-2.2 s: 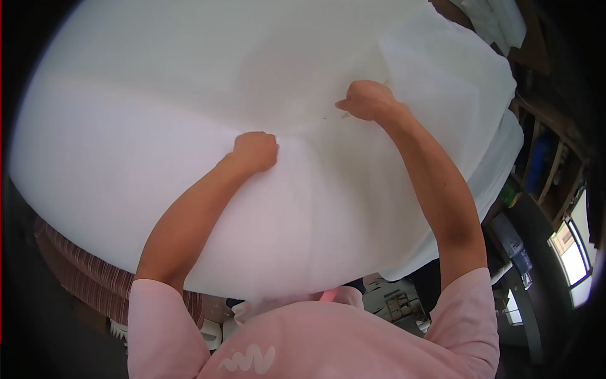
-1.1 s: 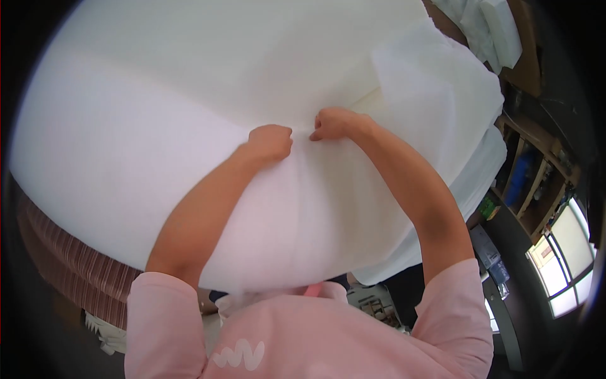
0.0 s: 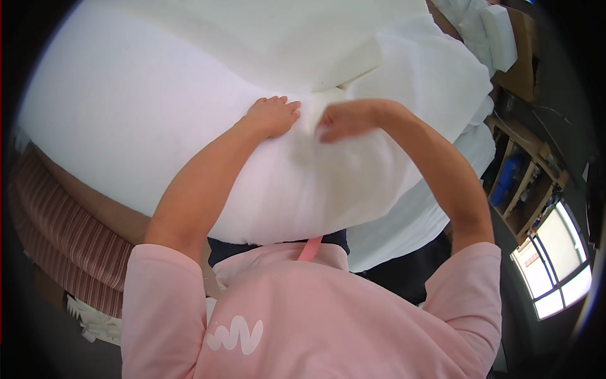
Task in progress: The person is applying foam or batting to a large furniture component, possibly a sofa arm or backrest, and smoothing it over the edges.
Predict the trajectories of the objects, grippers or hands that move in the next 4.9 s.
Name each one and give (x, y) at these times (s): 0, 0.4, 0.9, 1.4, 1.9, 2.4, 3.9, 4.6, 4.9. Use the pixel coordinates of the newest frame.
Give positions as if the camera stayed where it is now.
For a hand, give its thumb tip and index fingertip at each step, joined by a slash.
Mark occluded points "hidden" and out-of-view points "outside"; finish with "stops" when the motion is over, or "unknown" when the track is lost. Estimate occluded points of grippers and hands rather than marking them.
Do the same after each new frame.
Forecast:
large white batting sheet: (388, 137) (399, 134) (410, 136) (405, 154) (403, 148) (405, 155) (369, 152) (372, 147) (374, 136)
left hand: (298, 114)/(297, 104) (299, 134)/(297, 118) (297, 148)/(292, 129) (293, 166)/(292, 143) (283, 188)/(287, 166) (322, 117)/(334, 103) (282, 226)/(272, 224) (281, 191)/(275, 188) (329, 195)/(313, 180)
right hand: (331, 151)/(325, 150) (315, 159)/(323, 144) (321, 210)/(331, 192) (329, 232)/(325, 231) (305, 254)/(307, 247) (312, 329)/(310, 312) (292, 131)/(296, 118) (309, 96)/(310, 94) (292, 92)/(294, 89)

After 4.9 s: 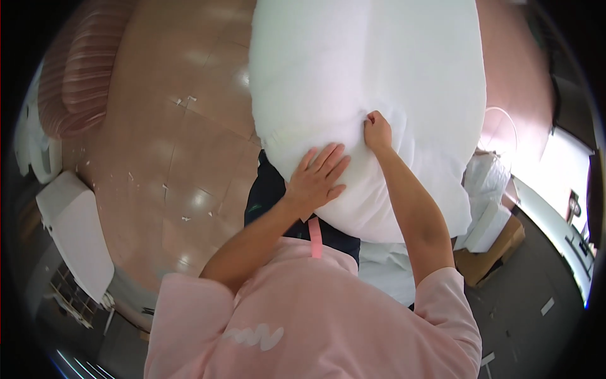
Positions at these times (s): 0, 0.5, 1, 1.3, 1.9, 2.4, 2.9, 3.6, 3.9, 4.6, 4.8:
large white batting sheet: (393, 180) (382, 180) (351, 171) (356, 180) (392, 187) (387, 183) (390, 181) (379, 187) (380, 191) (379, 190) (397, 190)
left hand: (342, 182)/(347, 161) (337, 203)/(344, 185) (283, 134)/(279, 135) (289, 133)/(268, 111) (369, 124)/(356, 87) (377, 108)/(367, 96) (350, 99)/(348, 94) (336, 106)/(332, 97) (349, 101)/(343, 90) (336, 95)/(340, 94) (369, 117)/(374, 113)
right hand: (368, 117)/(368, 117) (329, 149)/(326, 134) (316, 138)/(321, 135) (313, 116)/(329, 116) (399, 232)/(398, 231) (403, 177)/(405, 172) (392, 146)/(390, 153) (391, 136)/(393, 136) (362, 144)/(365, 145) (360, 143)/(358, 145) (416, 140)/(413, 137)

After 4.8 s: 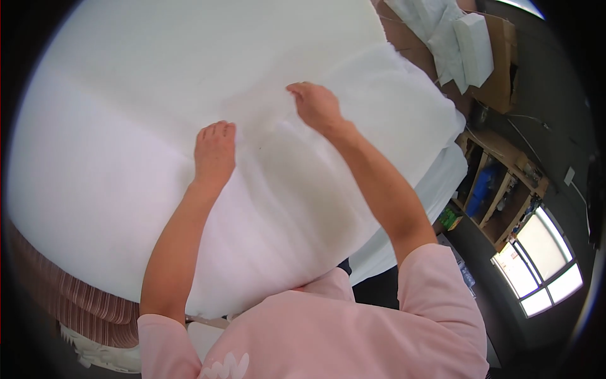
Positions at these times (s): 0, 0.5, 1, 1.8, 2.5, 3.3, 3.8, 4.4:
large white batting sheet: (331, 171) (339, 160) (327, 163) (343, 160) (348, 151) (330, 168) (334, 172) (344, 168)
left hand: (230, 145)/(229, 134) (261, 137)/(249, 125) (243, 120)/(236, 121) (292, 137)/(287, 126) (281, 132)/(277, 130) (252, 153)/(239, 144) (237, 151)/(230, 147) (286, 216)/(284, 205)
right hand: (294, 95)/(289, 93) (326, 52)/(334, 53) (376, 33)/(380, 33) (408, 67)/(416, 71) (412, 69)/(421, 70) (405, 109)/(398, 103) (274, 153)/(282, 150) (280, 150)/(283, 148)

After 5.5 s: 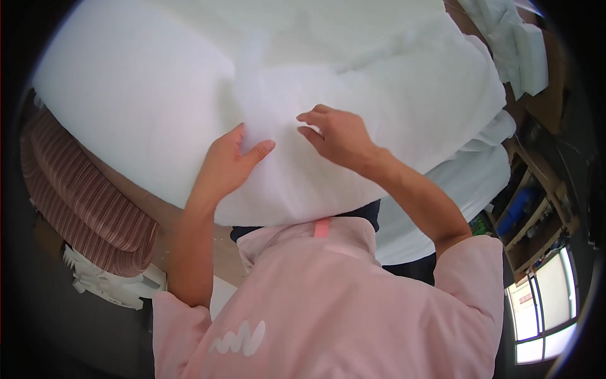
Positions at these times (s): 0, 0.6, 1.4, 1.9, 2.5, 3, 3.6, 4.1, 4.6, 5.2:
large white batting sheet: (369, 137) (354, 120) (360, 147) (357, 147) (357, 140) (355, 126) (352, 117) (357, 117) (356, 96) (332, 89)
small white batting scrap: hidden hidden hidden hidden hidden hidden hidden (160, 159) (136, 152) (124, 108)
left hand: (267, 141)/(258, 129) (208, 123)/(199, 110) (270, 87)/(265, 85) (268, 83)/(258, 84) (265, 94)/(252, 90) (210, 144)/(196, 141) (215, 166)/(196, 166) (243, 172)/(236, 168) (205, 182)/(199, 167) (173, 151)/(163, 147)
right hand: (306, 130)/(304, 123) (312, 71)/(310, 74) (301, 76)/(303, 77) (274, 89)/(279, 98) (271, 102)/(280, 104) (274, 93)/(282, 99) (261, 131)/(272, 117) (285, 155)/(291, 135) (279, 154)/(282, 142) (256, 173)/(259, 163)

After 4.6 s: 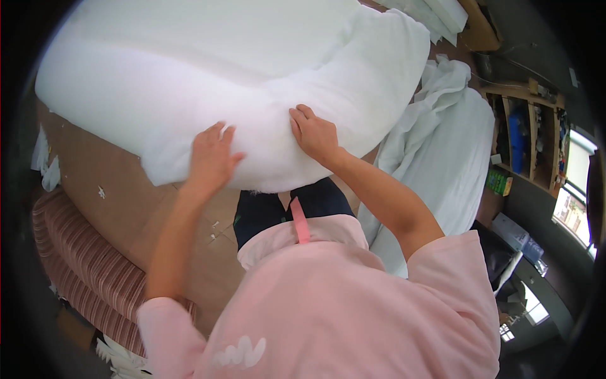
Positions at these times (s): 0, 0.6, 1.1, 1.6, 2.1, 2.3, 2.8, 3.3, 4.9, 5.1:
large white batting sheet: (336, 99) (316, 102) (336, 89) (336, 89) (336, 89) (336, 89) (318, 114) (328, 108) (324, 102) (314, 112)
small white batting scrap: (169, 156) (155, 125) (116, 163) (259, 237) (298, 192) (286, 171) stops
left hand: (238, 151)/(232, 138) (206, 142)/(195, 143) (128, 155)/(135, 148) (272, 234)/(278, 231) (259, 179)/(259, 175) (251, 156)/(255, 146) (265, 156)/(267, 145) (261, 165)/(265, 153) (254, 154)/(257, 147) (256, 160)/(262, 154)
right hand: (294, 121)/(293, 113) (280, 145)/(280, 132) (244, 172)/(249, 160) (274, 229)/(270, 225) (320, 187)/(317, 181) (295, 145)/(294, 143) (295, 166)/(294, 161) (287, 161)/(283, 156) (294, 154)/(293, 148) (287, 158)/(290, 148)

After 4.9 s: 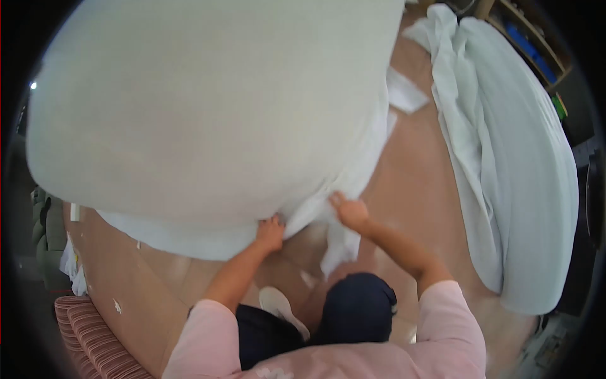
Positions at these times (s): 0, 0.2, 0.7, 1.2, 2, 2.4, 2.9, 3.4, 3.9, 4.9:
large white batting sheet: (346, 123) (341, 143) (348, 155) (340, 130) (343, 7) stops
small white batting scrap: (341, 246) (341, 246) (341, 246) (341, 246) (241, 1) hidden hidden (373, 245) (452, 324) outside
left hand: (281, 236)/(283, 225) (287, 243)/(294, 234) (294, 248)/(295, 242) (285, 235)/(285, 216) (110, 77)/(84, 35) (110, 34)/(92, 50) (144, 42)/outside (212, 14)/outside outside/(254, 4) (270, 72)/(266, 100)
right hand: (340, 215)/(334, 205) (332, 224)/(330, 208) (367, 244)/(372, 241) (338, 208)/(338, 186) (300, 51)/(301, 23) (247, 16)/outside (331, 37)/(304, 8) (386, 286)/(394, 264) (497, 326)/(487, 326) outside

